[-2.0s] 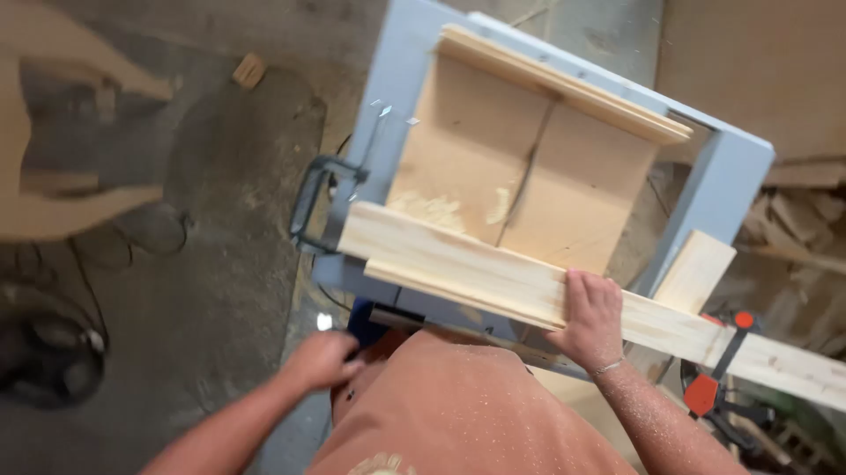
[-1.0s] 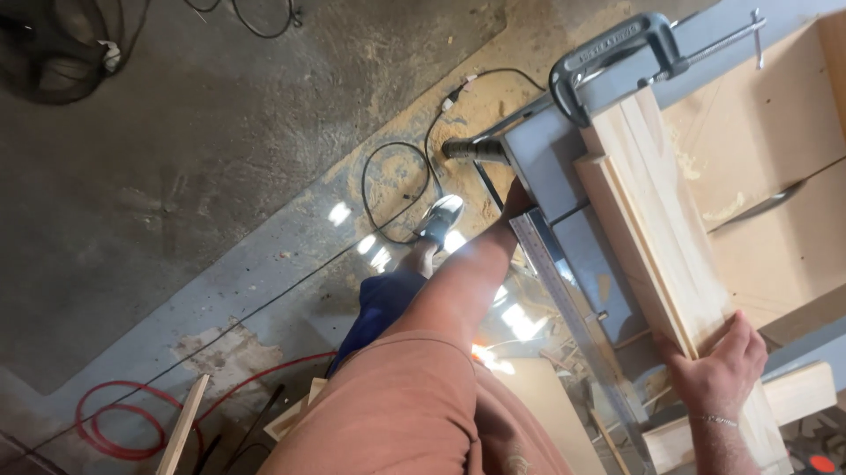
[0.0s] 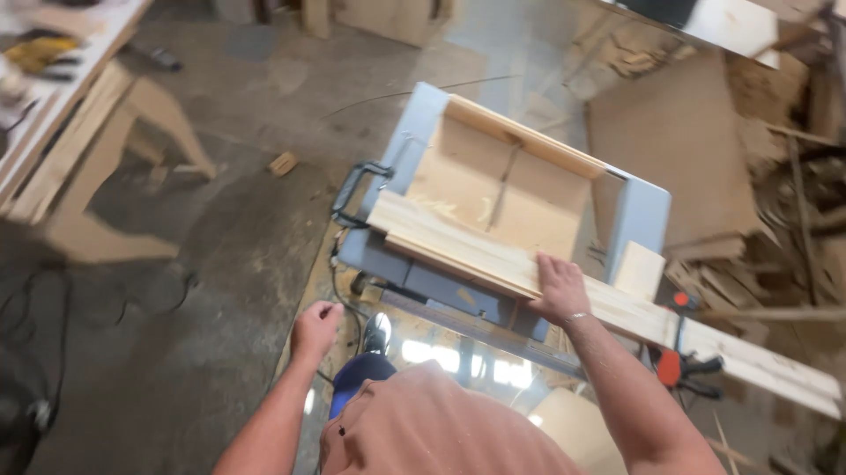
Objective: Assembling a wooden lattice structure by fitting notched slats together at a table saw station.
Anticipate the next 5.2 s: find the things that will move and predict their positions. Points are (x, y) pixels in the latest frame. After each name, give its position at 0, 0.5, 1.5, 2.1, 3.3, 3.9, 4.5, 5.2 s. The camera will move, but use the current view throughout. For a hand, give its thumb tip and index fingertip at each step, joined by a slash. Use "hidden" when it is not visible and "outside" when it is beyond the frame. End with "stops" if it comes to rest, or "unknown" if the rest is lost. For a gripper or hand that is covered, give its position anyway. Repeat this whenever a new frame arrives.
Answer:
long notched wooden slats clamped together: (582, 293) (591, 290) (614, 298) (578, 263) (571, 259) (545, 256) (610, 203) (597, 191)
left hand: (342, 308)/(338, 308) (400, 208)/(394, 189) (408, 235)/(411, 200) (387, 229)/(402, 186) (383, 217)/(397, 182) (390, 214)/(394, 182) (400, 155)/(379, 114) (374, 133)/(353, 113)
right hand: (525, 304)/(539, 254) (527, 314)/(541, 258) (599, 322)/(607, 290) (569, 288)/(579, 251) (559, 293)/(575, 254) (549, 262)/(565, 265) (606, 230)/(638, 220) (585, 225)/(627, 203)

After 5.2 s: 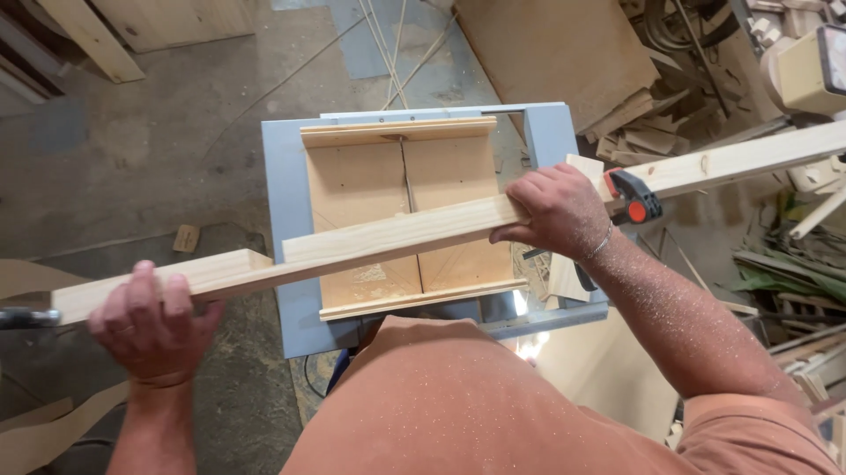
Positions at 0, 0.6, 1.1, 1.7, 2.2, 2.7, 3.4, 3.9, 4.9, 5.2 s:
long notched wooden slats clamped together: (482, 218) (463, 240) (462, 239) (444, 241) (457, 236) (434, 256) (432, 263) (433, 263) (423, 265) (423, 265)
left hand: (213, 281)/(171, 284) (251, 315)/(235, 288) (262, 312)/(254, 286) (253, 298)/(248, 283) (275, 289)/(264, 272) (258, 302)/(245, 293) (307, 306)/(303, 302) (279, 300)/(275, 302) (352, 415)/(360, 418) (144, 465)/outside
right hand: (489, 244)/(519, 202) (474, 253)/(490, 223) (464, 253)/(484, 227) (455, 255)/(480, 230) (477, 251)/(475, 225) (472, 269)/(469, 245) (446, 276)/(449, 248) (447, 275)/(449, 248) (371, 366)/(350, 363) (315, 389)/(300, 404)

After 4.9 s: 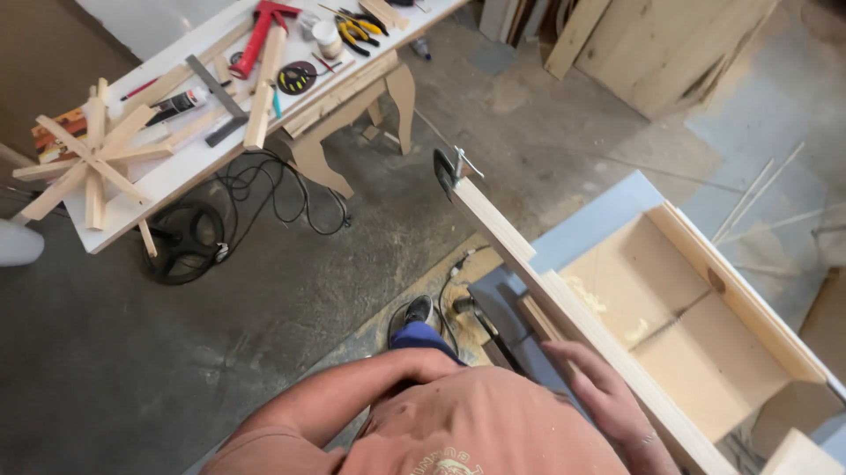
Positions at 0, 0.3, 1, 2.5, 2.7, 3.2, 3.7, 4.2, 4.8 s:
long notched wooden slats clamped together: (621, 363) (621, 363) (621, 363) (621, 363) (621, 363) (621, 363) (621, 363) (646, 378) (642, 379)
short notched wooden slat: (266, 87) (266, 87) (260, 78) (662, 204) (635, 202) (622, 201) (613, 204) stops
left hand: (476, 371)/(460, 380) (370, 236)/(354, 232) (261, 137)/(239, 143) (574, 251)/(587, 239) (557, 250)/(568, 242) (550, 252)/(554, 244) (548, 253)/(553, 246) (534, 261)/(539, 253) (531, 261)/(538, 254)
right hand: (572, 369)/(545, 349) (524, 330)/(487, 323) (460, 259)/(452, 260) (590, 243)/(587, 246) (575, 244)/(573, 247) (566, 247)/(566, 247) (559, 256)/(558, 259) stops

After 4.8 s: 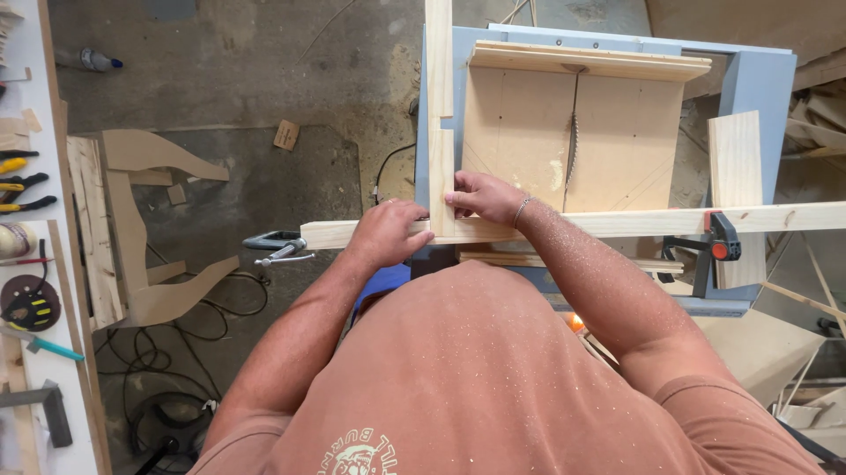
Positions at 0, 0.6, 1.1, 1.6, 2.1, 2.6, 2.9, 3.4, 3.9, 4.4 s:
short notched wooden slat: (439, 123) (440, 123) (440, 124) (443, 124) (443, 124) (443, 123) (441, 123) (440, 120) (442, 119) (464, 195)
left hand: (429, 235)/(427, 217) (429, 213)/(426, 189) (436, 201)/(432, 174) (438, 203)/(433, 176) (436, 207)/(434, 178) (436, 205)/(435, 184) (437, 207)/(434, 189) (436, 205)/(434, 189) (438, 207)/(436, 191) (429, 231)/(430, 218)
right hand: (443, 197)/(446, 197) (442, 198)/(445, 197) (445, 199)/(446, 197) (443, 201)/(446, 198) (445, 199)/(446, 197) (443, 199)/(445, 198) (443, 200)/(444, 198) (441, 194)/(447, 197) (441, 188)/(441, 181) (440, 219)/(453, 228)

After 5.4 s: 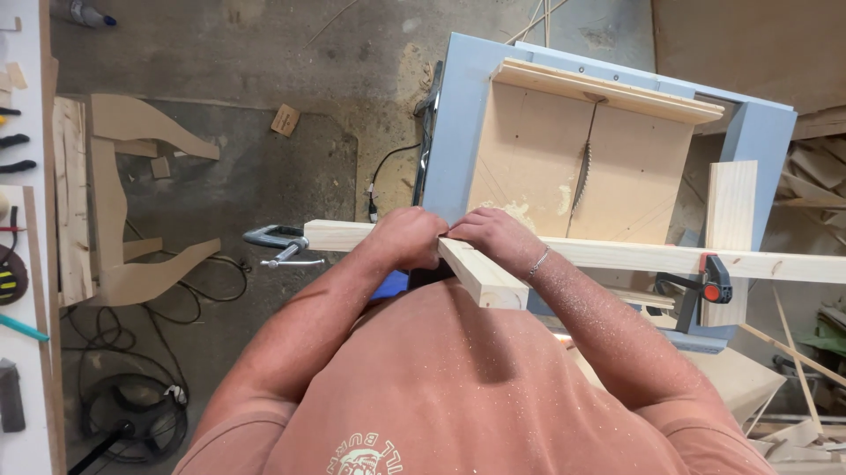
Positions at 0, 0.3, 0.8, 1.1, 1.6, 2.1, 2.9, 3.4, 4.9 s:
short notched wooden slat: (473, 268) (468, 269) (468, 274) (467, 277) (465, 123) (461, 134) stops
left hand: (433, 260)/(437, 244) (433, 256)/(435, 242) (435, 251)/(435, 238) (436, 255)/(440, 235) (453, 217)/(451, 204) (452, 226)/(441, 221) (442, 247)/(436, 225) (438, 243)/(436, 225) (438, 255)/(446, 226)
right hand: (455, 247)/(450, 241) (455, 249)/(452, 239) (462, 239)/(454, 232) (459, 238)/(455, 233) (461, 169)/(460, 168) (454, 186)/(456, 184) (452, 203)/(455, 195) stops

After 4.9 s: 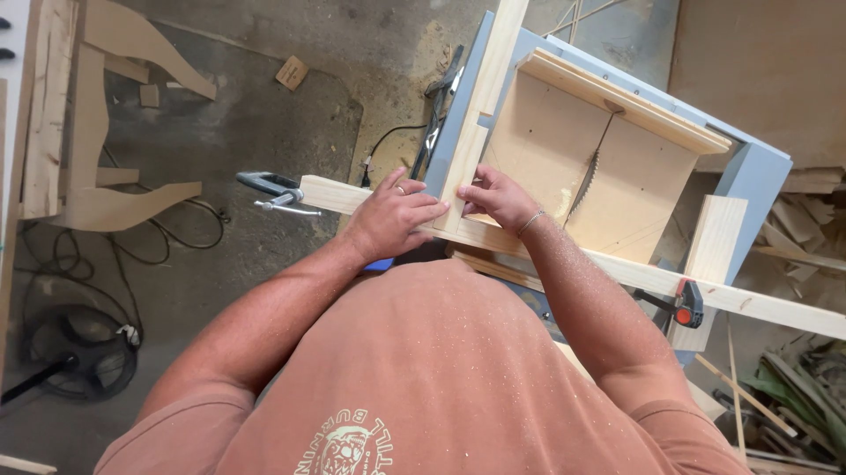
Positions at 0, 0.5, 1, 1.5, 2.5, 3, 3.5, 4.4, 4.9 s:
long notched wooden slats clamped together: (582, 259) (585, 259) (585, 250) (581, 251) (596, 255) (604, 253) (590, 253) stops
short notched wooden slat: (478, 119) (477, 118) (496, 115) (573, 151) (550, 153) (547, 139) (504, 106) (475, 118) (479, 119)
left hand: (430, 240)/(443, 212) (428, 240)/(442, 202) (430, 237)/(436, 206) (430, 238)/(439, 228) (426, 236)/(425, 225) (419, 242)/(432, 206) (439, 237)/(433, 204) (444, 239)/(430, 208) (441, 218)/(432, 209)
right hand: (457, 190)/(460, 180) (455, 189)/(460, 179) (467, 187)/(470, 172) (513, 201)/(526, 185) (505, 197)/(520, 189) (502, 191)/(513, 182) (476, 173)/(479, 167) (457, 187)/(461, 180) (458, 191)/(463, 182)

